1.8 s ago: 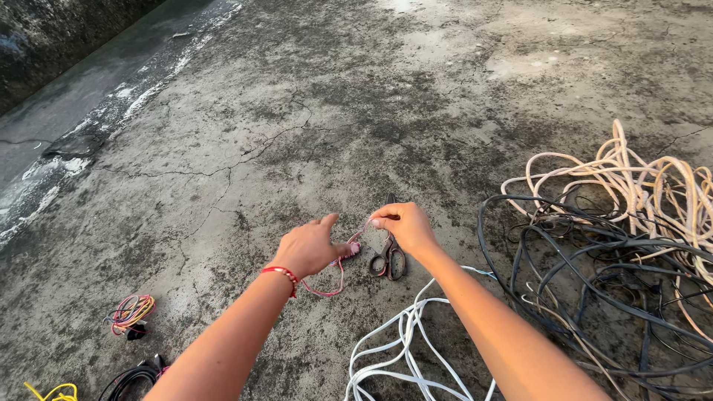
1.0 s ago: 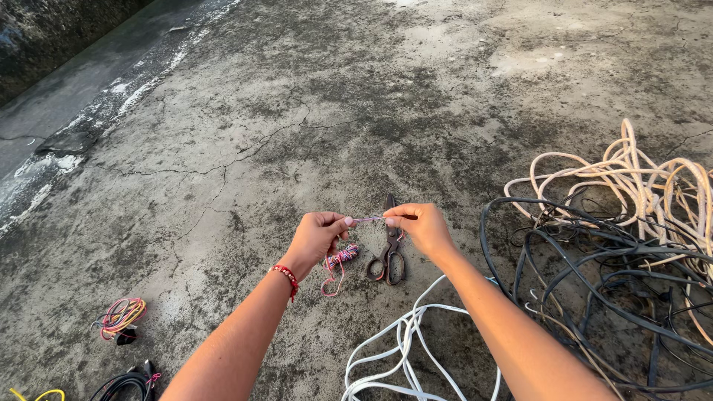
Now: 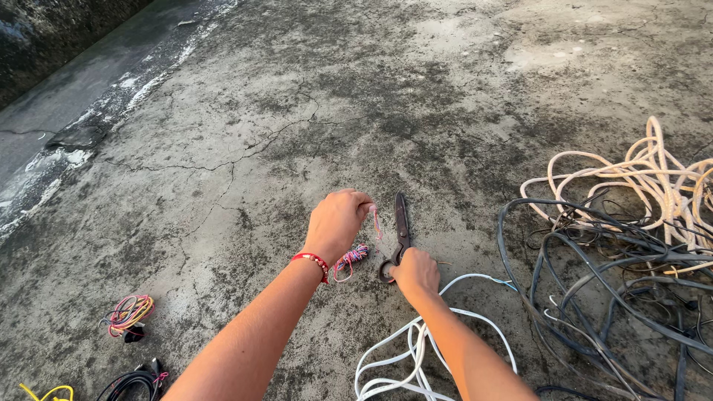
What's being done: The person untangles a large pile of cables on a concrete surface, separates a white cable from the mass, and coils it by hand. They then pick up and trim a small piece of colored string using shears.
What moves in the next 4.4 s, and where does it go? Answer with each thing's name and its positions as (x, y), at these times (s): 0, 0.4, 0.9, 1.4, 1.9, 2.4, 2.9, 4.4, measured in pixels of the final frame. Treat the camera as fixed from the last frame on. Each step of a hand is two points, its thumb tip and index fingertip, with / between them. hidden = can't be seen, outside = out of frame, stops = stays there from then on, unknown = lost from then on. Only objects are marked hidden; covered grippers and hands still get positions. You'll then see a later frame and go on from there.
dark metal shears: (402, 237) (404, 237) (410, 236) (409, 248) (399, 295) (395, 293) (404, 292) (428, 274)
pink and purple string bundle: (352, 257) (353, 257) (350, 264) (353, 269) (354, 273) (353, 279) (355, 280) (357, 273)
left hand: (370, 205)/(369, 207) (362, 212)/(372, 206) (361, 212)/(370, 208) (355, 205)/(361, 202) (358, 199)/(362, 196) (374, 213)/(380, 205) (376, 220)/(379, 187) (383, 217)/(383, 201)
right hand: (390, 271)/(407, 267) (395, 258)/(403, 268) (404, 254)/(405, 258) (405, 251)/(410, 283) (412, 298)/(403, 340) (409, 291)/(398, 332) (410, 286)/(405, 329) (427, 274)/(424, 314)

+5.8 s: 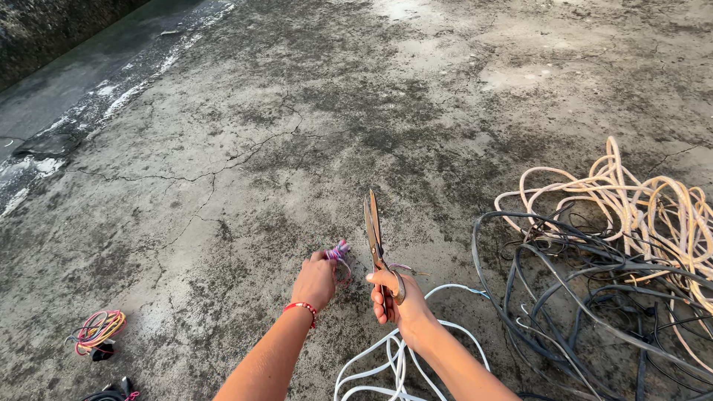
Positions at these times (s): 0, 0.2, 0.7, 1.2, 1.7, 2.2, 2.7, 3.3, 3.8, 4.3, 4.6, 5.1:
dark metal shears: (377, 253) (375, 255) (367, 254) (356, 254) (349, 256) (338, 258) (337, 257) (345, 234) (333, 261) stops
pink and purple string bundle: (338, 253) (333, 218) (324, 225) stops
short pink string piece: (401, 267) (401, 267) (401, 267) (401, 267) (401, 267) (401, 267) (401, 267) (401, 267) (385, 266) (370, 267) (352, 286) (338, 327)
left hand: (329, 277)/(337, 265) (326, 252)/(332, 225) (340, 246)/(332, 231) (356, 259)/(352, 258) (343, 267)/(341, 260) (328, 270)/(327, 259) (330, 273)/(326, 262) (363, 258)/(360, 245) (376, 271)/(372, 268) (348, 266)/(346, 262) (329, 292)/(327, 287) (312, 326)/(306, 307)
right hand: (371, 275)/(380, 288) (367, 275)/(377, 287) (356, 275)/(363, 287) (348, 271)/(345, 286) (334, 284)/(328, 287) (317, 293)/(315, 286) (330, 290)/(319, 283) (399, 255)/(393, 244) (397, 271)/(392, 258) (388, 271)/(392, 268) (370, 279)/(371, 276) (360, 306)/(355, 296)

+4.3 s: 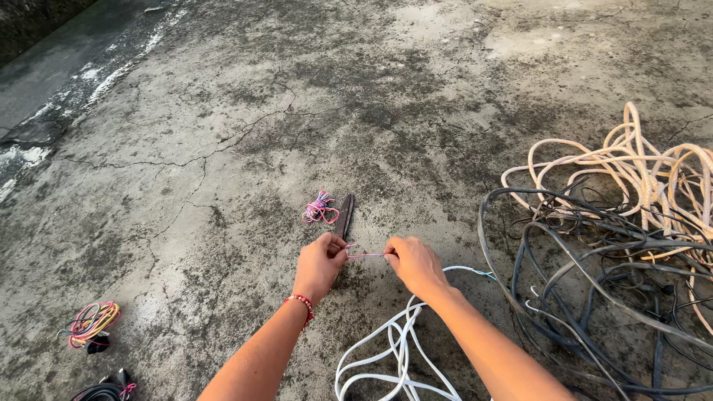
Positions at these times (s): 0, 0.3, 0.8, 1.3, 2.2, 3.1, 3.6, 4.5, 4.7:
short pink string piece: (367, 255) (346, 279) (328, 331) outside stops
white cable: (401, 349) (401, 349) (401, 349) (401, 349) outside outside outside outside outside
left hand: (345, 252)/(342, 249) (324, 281)/(323, 276) (307, 318)/(300, 297) (365, 334)/(362, 321) (372, 376)/(367, 346) (404, 398)/(408, 381) outside (442, 351)/(427, 368) (493, 358)/(474, 370)
right hand: (388, 257)/(392, 254) (368, 267)/(369, 263) (357, 296)/(352, 286) (383, 323)/(386, 307) (496, 390)/(471, 346) outside outside (455, 350)/(450, 342) (487, 356)/(488, 342)

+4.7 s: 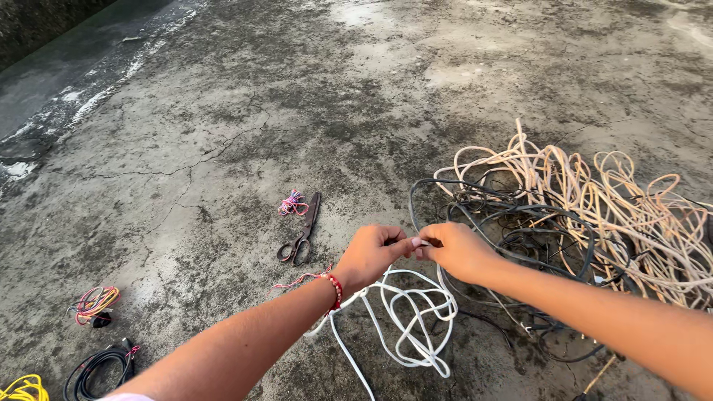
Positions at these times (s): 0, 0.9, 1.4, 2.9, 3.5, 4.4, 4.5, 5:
white cable: (404, 313) (404, 298) (403, 306) (404, 307) (406, 306) (435, 304) stops
left hand: (415, 242)/(407, 258) (375, 227)/(358, 240) (436, 186)/(416, 217) (396, 193)/(393, 217) (382, 227)/(372, 235) (412, 209)/(416, 241) (409, 202)/(416, 236) (404, 167)/(417, 179)
right hand: (417, 253)/(418, 248) (539, 223)/(526, 224) (474, 306)/(496, 312) (373, 317)/(373, 318) (412, 307)/(418, 304) (456, 203)/(459, 208) (457, 206)/(458, 210) (449, 222)/(438, 237)

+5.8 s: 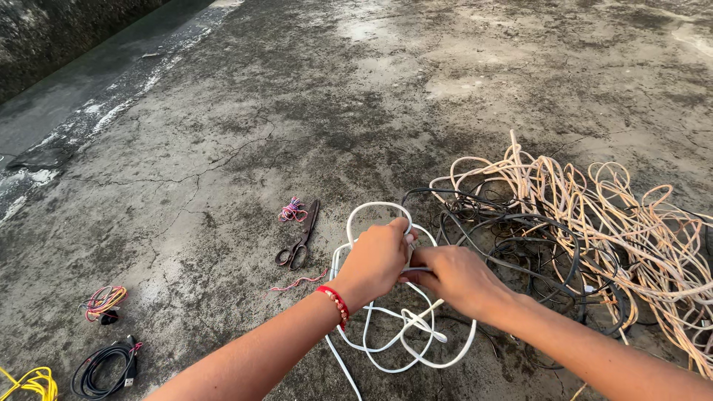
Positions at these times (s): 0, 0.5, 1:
left hand: (407, 236)/(404, 238) (416, 248)/(412, 272) (398, 214)/(420, 229)
right hand: (409, 278)/(414, 268) (428, 238)/(435, 229) (415, 246)/(407, 247)

